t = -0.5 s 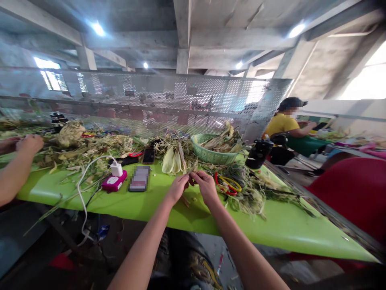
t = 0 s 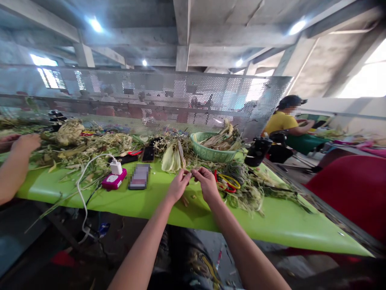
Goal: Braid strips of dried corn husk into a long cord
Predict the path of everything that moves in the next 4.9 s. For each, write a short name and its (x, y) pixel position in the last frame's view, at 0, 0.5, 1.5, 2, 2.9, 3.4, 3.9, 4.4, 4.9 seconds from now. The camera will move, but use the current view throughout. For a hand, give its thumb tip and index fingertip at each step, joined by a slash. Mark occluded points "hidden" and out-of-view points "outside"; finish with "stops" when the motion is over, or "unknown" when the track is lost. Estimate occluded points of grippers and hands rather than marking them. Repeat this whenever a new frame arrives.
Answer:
braided corn husk bundle: (187, 176) (186, 176) (176, 174) (175, 174) (176, 174) (177, 174) (179, 176) (181, 177) (178, 175)
thin corn husk strip: hidden hidden hidden hidden hidden (220, 167) (199, 161) (187, 165) hidden
left hand: (192, 174)/(193, 177) (189, 175)/(192, 179) (178, 167)/(179, 174) (178, 167)/(178, 174) (178, 168)/(179, 174) (179, 168)/(180, 174) (182, 169)/(184, 176) (185, 170)/(186, 176) (179, 168)/(180, 174)
right hand: (194, 170)/(195, 175) (192, 171)/(190, 171) (231, 182)/(230, 182) (245, 172)/(245, 170) (223, 184)/(225, 185) (231, 166)/(233, 169) (209, 164)/(208, 160) (198, 165)/(193, 161) (220, 183)/(218, 183)

